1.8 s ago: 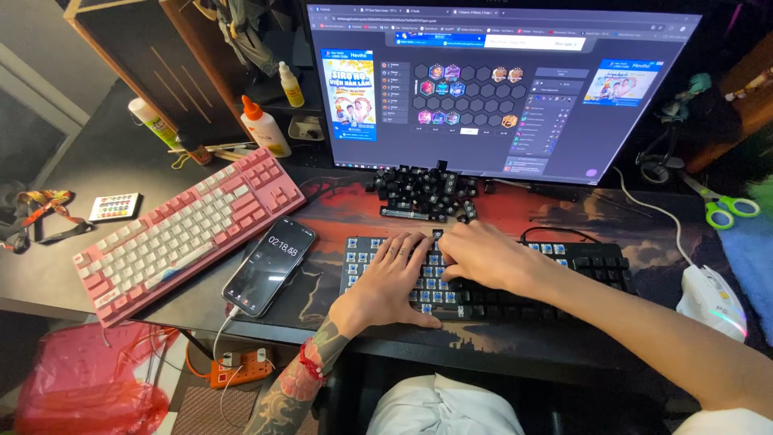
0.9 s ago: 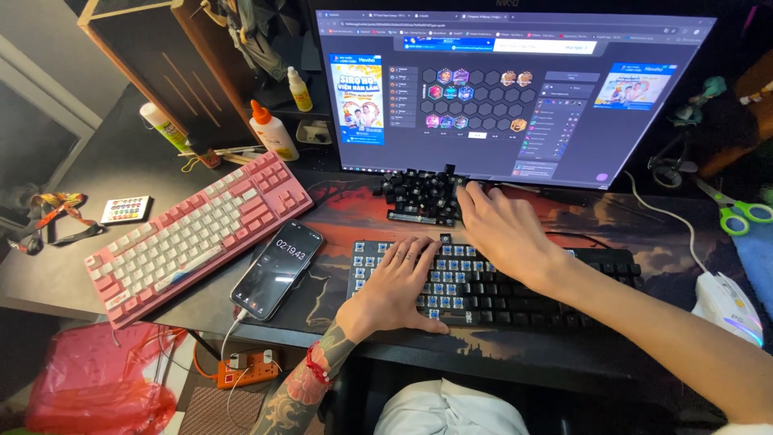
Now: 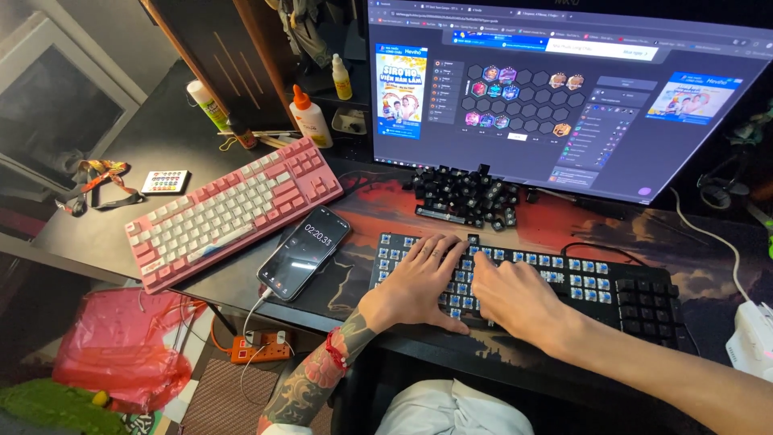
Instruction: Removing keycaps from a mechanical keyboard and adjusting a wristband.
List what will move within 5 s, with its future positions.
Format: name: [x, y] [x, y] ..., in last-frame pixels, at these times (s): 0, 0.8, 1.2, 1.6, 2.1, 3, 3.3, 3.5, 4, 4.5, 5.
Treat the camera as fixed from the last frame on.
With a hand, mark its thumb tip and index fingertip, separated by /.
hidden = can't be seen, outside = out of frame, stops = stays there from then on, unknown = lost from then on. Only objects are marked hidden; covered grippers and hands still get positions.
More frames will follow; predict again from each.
black keycap: hidden hidden hidden hidden hidden hidden hidden hidden [502, 303] [502, 304] [488, 213]
left hand: [468, 337]/[465, 246] [468, 336]/[466, 245] [466, 335]/[467, 246] [467, 333]/[466, 243] [483, 330]/[483, 251] [511, 331]/[515, 274] [505, 332]/[516, 291] [504, 322]/[526, 303] [514, 330]/[533, 309] [512, 330]/[532, 310] [486, 246]/[508, 226]
right hand: [491, 298]/[489, 284] [494, 309]/[491, 293] [491, 318]/[494, 301] [557, 260]/[544, 207] [741, 338]/[771, 305] [748, 338]/outside [746, 337]/outside [751, 337]/outside [750, 335]/outside [748, 335]/outside [746, 337]/outside

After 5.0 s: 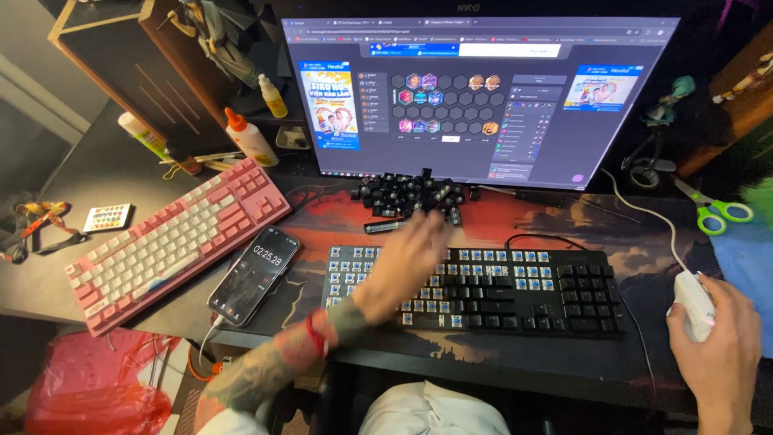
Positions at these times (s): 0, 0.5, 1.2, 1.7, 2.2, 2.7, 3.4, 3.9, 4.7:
white wired mouse: [693, 304] [687, 308] [675, 310] [687, 308] [688, 305] [689, 304] [683, 306] [679, 310] [675, 307]
black keycap: hidden hidden [472, 311] [474, 308] [443, 206] hidden hidden hidden hidden
left hand: [434, 247]/[451, 226] [473, 337]/[485, 297] [477, 324]/[487, 301] [470, 326]/[480, 312] [435, 237]/[452, 216] [472, 316]/[478, 274] [453, 304]/[466, 286] [454, 310]/[451, 316] [443, 310]/[448, 316]
right hand: [682, 307]/[704, 276] [679, 307]/[692, 278] [666, 309]/[677, 276] [679, 307]/[695, 276] [676, 304]/[694, 277] [676, 303]/[697, 276] [672, 310]/[696, 273] [671, 314]/[689, 275] [669, 307]/[678, 277]

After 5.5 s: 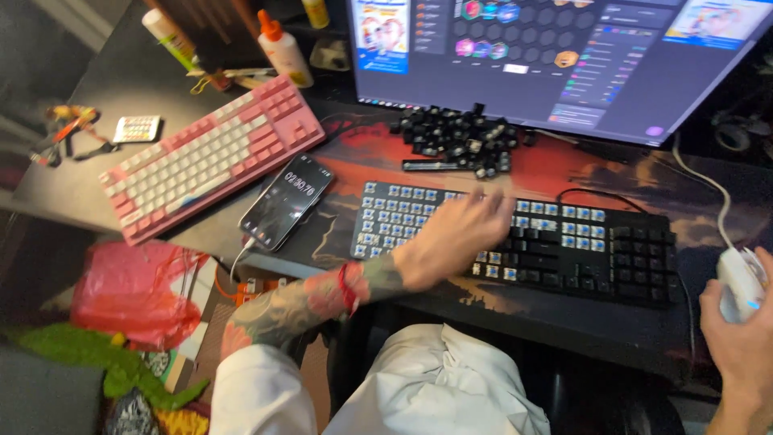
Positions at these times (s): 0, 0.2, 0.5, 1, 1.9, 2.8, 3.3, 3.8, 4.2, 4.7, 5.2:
white wired mouse: [740, 284] [742, 300] stops
black keycap: [500, 187] [492, 136] [481, 139] hidden hidden hidden hidden hidden hidden hidden hidden
left hand: [477, 210]/[502, 201] [473, 167]/[507, 147] [480, 140]/[489, 137] [513, 105]/[524, 114] [514, 115]/[516, 118] [495, 126]/[502, 124] [513, 143]/[530, 138] [494, 157]/[521, 153] [489, 150]/[510, 159] [459, 135]/[484, 150] [459, 151]/[493, 159]
right hand: [717, 282]/[752, 250] [597, 260]/[599, 236] [503, 247]/[511, 226] [508, 241]/[497, 233] [487, 242]/[493, 223] [453, 159]/[461, 159] [483, 201]/[485, 199] [450, 248]/[459, 245] [448, 249]/[456, 246] [455, 255]/[461, 255] [457, 267]/[456, 261]

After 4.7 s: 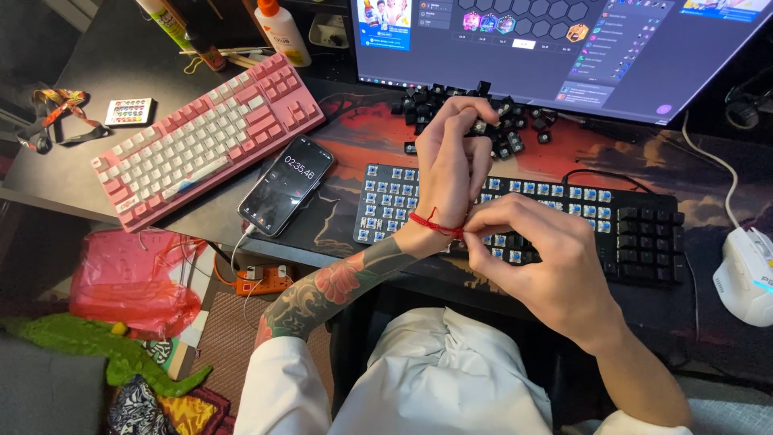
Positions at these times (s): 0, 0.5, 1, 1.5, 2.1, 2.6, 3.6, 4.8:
left hand: [467, 108]/[494, 123] [470, 122]/[506, 130] [410, 128]/[505, 182] [402, 108]/[450, 158] [449, 100]/[483, 135] [473, 99]/[503, 144] [487, 174]/[481, 179] [486, 177]/[482, 180]
right hand: [465, 234]/[471, 233] [465, 247]/[465, 240] [456, 249]/[459, 246] [453, 238]/[459, 230] [467, 208]/[462, 204] [492, 211]/[493, 206] [741, 269]/[763, 239] [735, 271]/[760, 241]

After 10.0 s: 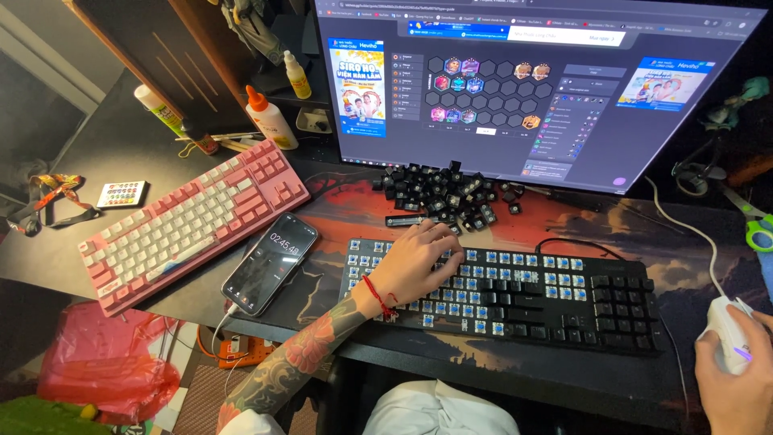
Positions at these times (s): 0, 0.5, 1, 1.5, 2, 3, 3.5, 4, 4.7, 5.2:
white wired mouse: [729, 335] [724, 334] [728, 337] [728, 366] stops
left hand: [461, 255]/[456, 255] [462, 255]/[456, 256] [462, 255]/[457, 257] [508, 218]/[513, 232] [512, 208]/[524, 214] [460, 204]/[501, 256] [467, 216]/[521, 266] [476, 229]/[528, 266] [476, 225]/[509, 276] [443, 225]/[477, 299]
right hand: [716, 339]/[731, 309] [710, 337]/[723, 309] [715, 339]/[734, 309] [453, 332]/[473, 291] [488, 273]/[490, 267] [460, 314]/[465, 321] [459, 328]/[465, 330] [466, 342]/[471, 345] [468, 342]/[470, 341] [466, 338]/[466, 333]

